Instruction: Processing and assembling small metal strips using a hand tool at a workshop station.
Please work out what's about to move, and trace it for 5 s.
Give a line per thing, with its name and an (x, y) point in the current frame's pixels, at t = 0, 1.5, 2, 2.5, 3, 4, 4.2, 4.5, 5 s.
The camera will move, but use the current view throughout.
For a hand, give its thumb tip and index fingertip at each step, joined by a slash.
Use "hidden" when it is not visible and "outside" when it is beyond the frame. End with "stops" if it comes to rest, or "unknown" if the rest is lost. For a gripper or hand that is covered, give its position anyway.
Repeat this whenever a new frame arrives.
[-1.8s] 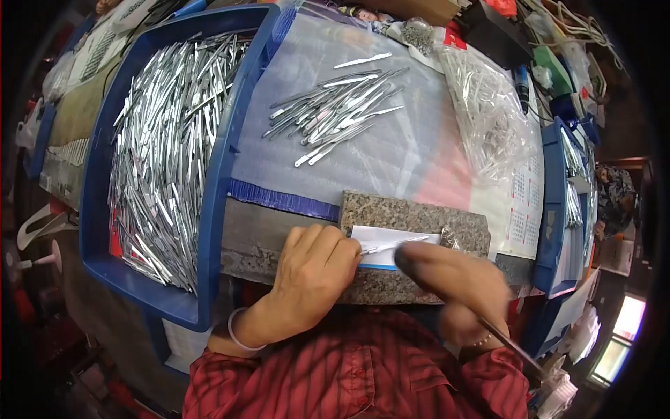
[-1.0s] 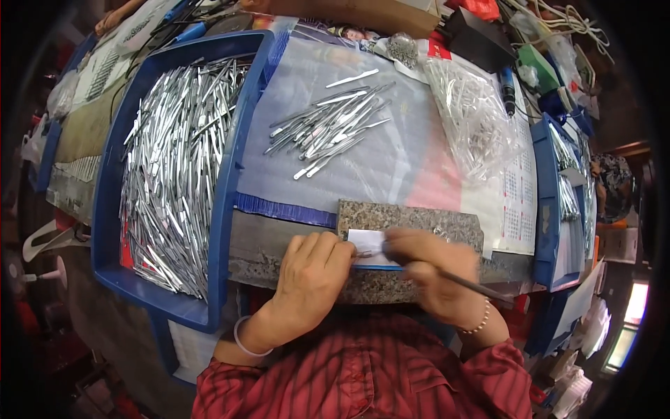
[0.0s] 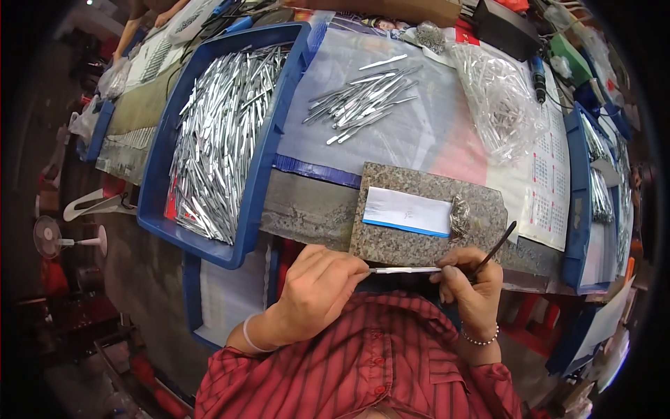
dark-handled screwdriver: (481, 265) (410, 286) (371, 296) (371, 293) (376, 302) (419, 308) (405, 308) (472, 296) (491, 285)
slim silver metal strip: (404, 270) (207, 253) hidden hidden hidden hidden hidden hidden hidden
slim silver metal strip: (383, 62) (383, 62) (383, 62) (383, 62) (383, 62) (383, 62) (379, 64) (410, 133) (450, 296)
left hand: (360, 273)/(361, 270) (213, 261)/(212, 258) (207, 235)/(208, 232) (214, 240)/(214, 237) (164, 254)/(161, 248) (369, 66)/(362, 64) (361, 72)/(353, 66) (396, 149)/(383, 142) (421, 291)/(427, 274)
right hand: (445, 269)/(442, 262) (385, 292)/(383, 292) (369, 298)/(366, 296) (362, 299)/(360, 293) (366, 304)/(363, 298) (410, 312)/(410, 305) (404, 314)/(404, 304) (444, 296)/(440, 282) (446, 296)/(447, 292)

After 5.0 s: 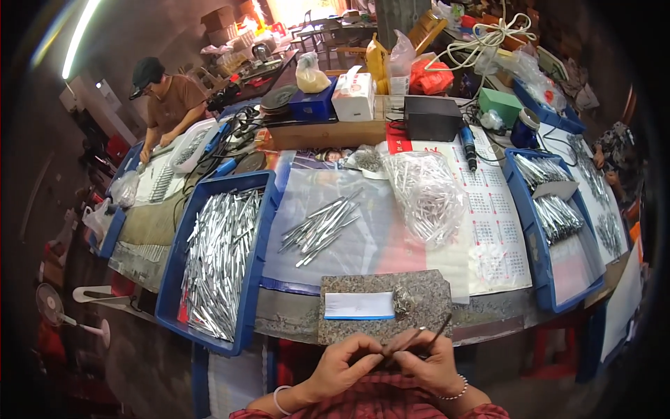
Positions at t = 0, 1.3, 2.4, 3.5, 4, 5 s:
dark-handled screwdriver: (432, 341) (465, 259) (412, 381) (387, 392) (396, 389) (411, 311)
slim silver metal strip: (384, 354) (352, 357) (364, 353) (361, 352) (360, 351) (347, 304)
left hand: (376, 359)/(379, 346) (343, 348)/(350, 344) (350, 344)/(363, 339) (352, 342)/(363, 341) (350, 344)/(361, 343) (338, 315)/(343, 304)
right hand: (393, 358)/(393, 354) (446, 265)/(449, 263) (391, 367)/(381, 355) (377, 380)/(370, 361) (386, 370)/(376, 359) (400, 307)/(391, 297)

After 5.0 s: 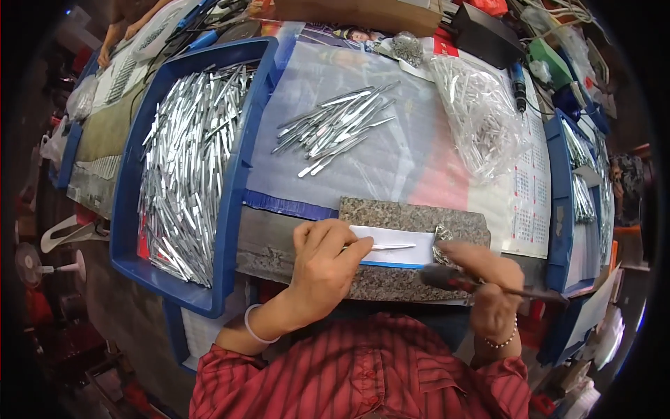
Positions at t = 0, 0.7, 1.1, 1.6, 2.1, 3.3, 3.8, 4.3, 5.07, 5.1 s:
dark-handled screwdriver: (490, 288) (448, 271) (413, 286) (445, 282) (399, 269) (505, 299) (456, 293) (457, 298) (434, 310) (431, 311)
slim silver metal strip: (381, 248) (383, 248) (365, 250) (369, 251) (358, 251) (380, 263) (390, 307) (393, 308) (374, 327) (372, 329)
left hand: (357, 255)/(368, 243) (354, 261)/(365, 244) (347, 255)/(349, 247) (344, 258)/(348, 250) (342, 258)/(345, 245) (334, 272)/(334, 268) (350, 312)/(351, 311) (356, 314)/(357, 309) (348, 337)/(352, 329) (347, 338)/(351, 331)
right hand: (486, 286)/(453, 254) (408, 266)/(415, 253) (378, 278)/(385, 258) (418, 277)/(400, 251) (359, 270)/(364, 252) (499, 286)/(473, 276) (423, 302)/(421, 296) (425, 305)/(422, 300) (398, 320)/(395, 315) (395, 320)/(391, 315)

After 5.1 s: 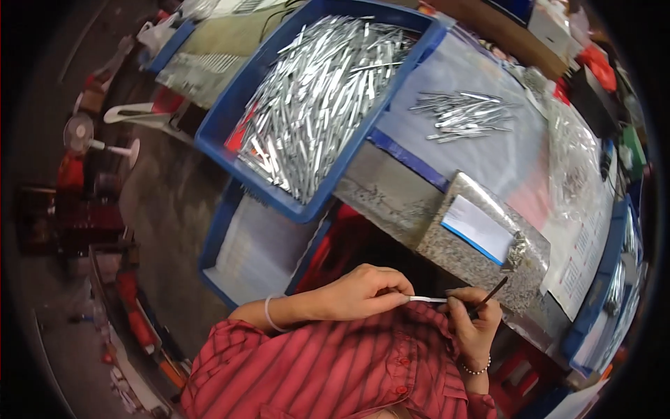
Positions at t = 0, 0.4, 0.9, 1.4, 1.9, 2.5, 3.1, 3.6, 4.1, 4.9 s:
dark-handled screwdriver: (483, 303) (467, 283) (559, 301) (528, 294) (547, 279) (489, 309) (451, 299) (432, 311) (445, 333) (477, 319)
slim silver metal strip: (426, 300) (405, 287) (481, 237) (470, 229) (474, 233) (253, 235) (252, 192) hidden hidden hidden
left hand: (401, 299)/(405, 295) (380, 290)/(390, 283) (453, 234)/(457, 226) (442, 229)/(451, 221) (443, 227)/(446, 222) (258, 237)/(256, 237) (252, 198)/(249, 196) (225, 207)/(227, 197) (466, 87)/(467, 82) (476, 87)/(488, 69)
right hand: (449, 300)/(448, 294) (434, 286)/(433, 283) (571, 298)/(543, 263) (506, 265)/(502, 239) (554, 273)/(520, 250) (468, 297)/(455, 293) (434, 295)/(424, 288) (418, 317)/(418, 304) (434, 338)/(437, 326) (465, 322)/(463, 308)

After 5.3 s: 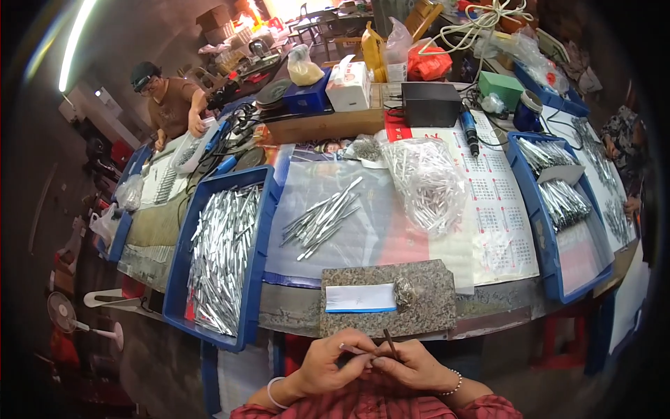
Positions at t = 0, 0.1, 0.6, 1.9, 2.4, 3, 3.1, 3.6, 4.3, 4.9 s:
dark-handled screwdriver: (396, 354) (397, 360) (453, 209) (429, 341) (409, 361) (385, 383) (386, 382) (378, 385) (379, 303) (348, 303)
slim silver metal strip: (362, 354) (371, 360) (337, 357) (374, 343) (369, 345) (365, 348) (363, 346) (359, 359) (331, 311) (330, 313)
left hand: (364, 355)/(369, 348) (362, 356)/(371, 351) (324, 350)/(334, 348) (359, 336)/(370, 328) (351, 333)/(364, 326) (353, 335)/(363, 332) (351, 335)/(360, 332) (346, 360)/(357, 364) (314, 316)/(319, 322) (314, 318)/(319, 324)
right hand: (377, 362)/(368, 353) (382, 375)/(377, 374) (443, 222)/(446, 219) (399, 353)/(398, 339) (389, 360)/(382, 344) (377, 370)/(371, 352) (378, 369)/(370, 352) (380, 362)/(371, 355) (361, 305)/(356, 298) (337, 311)/(338, 299)

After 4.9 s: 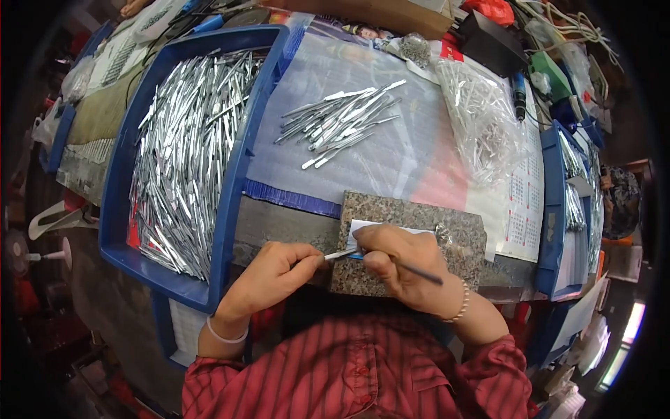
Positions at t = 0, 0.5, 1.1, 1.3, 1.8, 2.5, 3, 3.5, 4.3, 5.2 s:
dark-handled screwdriver: (396, 261) (507, 304) (439, 279) (468, 317) (472, 277) (511, 298) (460, 292) (440, 303) (353, 331) (348, 342)
slim silver metal strip: (337, 255) (399, 247) (381, 252) (389, 247) (384, 251) (386, 249) (384, 309) (375, 312) (172, 274) hidden
left hand: (315, 261)/(317, 267) (360, 258)/(371, 246) (358, 259)/(366, 247) (351, 256)/(353, 249) (352, 254)/(354, 248) (344, 255)/(346, 250) (347, 317)/(347, 313) (345, 318)/(348, 309) (175, 278)/(173, 276) (267, 326)/(271, 315)
right hand: (378, 270)/(378, 251) (524, 310)/(478, 275) (397, 269)/(402, 255) (403, 293)/(405, 268) (454, 269)/(430, 250) (512, 293)/(476, 271) (423, 301)/(415, 293) (399, 310)/(396, 302) (341, 334)/(338, 327) (353, 347)/(347, 336)

